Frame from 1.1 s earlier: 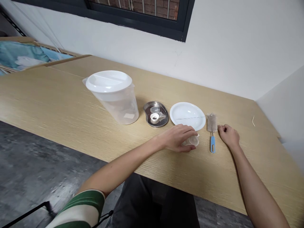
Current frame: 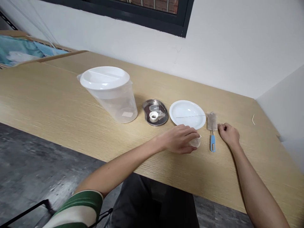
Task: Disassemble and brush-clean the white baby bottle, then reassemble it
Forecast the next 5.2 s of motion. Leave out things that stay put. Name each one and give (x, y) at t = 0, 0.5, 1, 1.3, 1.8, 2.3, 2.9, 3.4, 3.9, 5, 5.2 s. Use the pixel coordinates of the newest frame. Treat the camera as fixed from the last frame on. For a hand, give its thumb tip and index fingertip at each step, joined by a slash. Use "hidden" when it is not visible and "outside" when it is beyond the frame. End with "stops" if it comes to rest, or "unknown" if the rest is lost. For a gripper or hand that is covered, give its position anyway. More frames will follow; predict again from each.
clear silicone nipple: (161, 115) (161, 115) (161, 115) (161, 115) (161, 115) (161, 115) (161, 115) hidden hidden (148, 90) (150, 89)
left hand: (195, 150)/(199, 139) (194, 146)/(197, 135) (196, 151)/(196, 138) (196, 148)/(198, 139) (196, 152)/(198, 138) (196, 146)/(199, 138) (196, 151)/(198, 135) (167, 108)/(171, 105) (161, 114)/(165, 112) (156, 91)/(152, 84) (157, 92)/(154, 84)
right hand: (219, 125)/(221, 131) (220, 124)/(221, 131) (220, 124)/(220, 131) (220, 124)/(220, 131) (220, 124)/(220, 130) (220, 124)/(221, 131) (220, 124)/(220, 130) (221, 124)/(220, 129) (221, 124)/(220, 130) (168, 119)/(171, 116) (154, 118)/(158, 111)

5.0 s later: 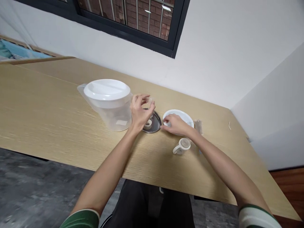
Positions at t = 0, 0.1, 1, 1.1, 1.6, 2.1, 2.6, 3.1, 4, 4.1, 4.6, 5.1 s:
clear silicone nipple: (148, 101) (151, 101) (156, 104) (158, 105) (179, 122) (185, 122) (185, 131) (185, 133) (196, 134) (206, 134) (191, 142) (190, 142)
white screw collar ring: (148, 124) (148, 124) (162, 115) (164, 114) (181, 122) (186, 123) (184, 132) (185, 134) (196, 137) (204, 136) (190, 144) (188, 144)
left hand: (154, 102)/(150, 96) (155, 103)/(152, 97) (159, 106)/(157, 99) (162, 108)/(159, 99) (179, 126)/(180, 120) (184, 136)/(182, 119) (186, 138)/(186, 126) (184, 137)/(186, 128) (193, 151)/(193, 124) (193, 156)/(191, 121) (189, 153)/(189, 129) (189, 154)/(189, 133)
right hand: (162, 126)/(165, 124) (149, 126)/(152, 119) unknown

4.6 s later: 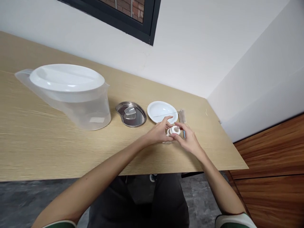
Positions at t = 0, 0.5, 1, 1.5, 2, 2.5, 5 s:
clear plastic bottle cap: (130, 113) (130, 113) (130, 113) (130, 113) (130, 113) (130, 113) (128, 107)
left hand: (175, 139)/(173, 118) (175, 140)/(173, 122) (174, 141)/(175, 124) stops
right hand: (173, 134)/(174, 125) (175, 137)/(169, 131) (177, 134)/(171, 138) (176, 136)/(168, 135) (169, 130)/(179, 135) (174, 136)/(172, 129) (130, 109)/(130, 105)

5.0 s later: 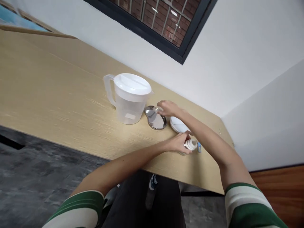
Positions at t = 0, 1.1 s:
clear plastic bottle cap: (157, 110) (197, 141)
right hand: (159, 113)/(159, 109) (196, 144)/(196, 136)

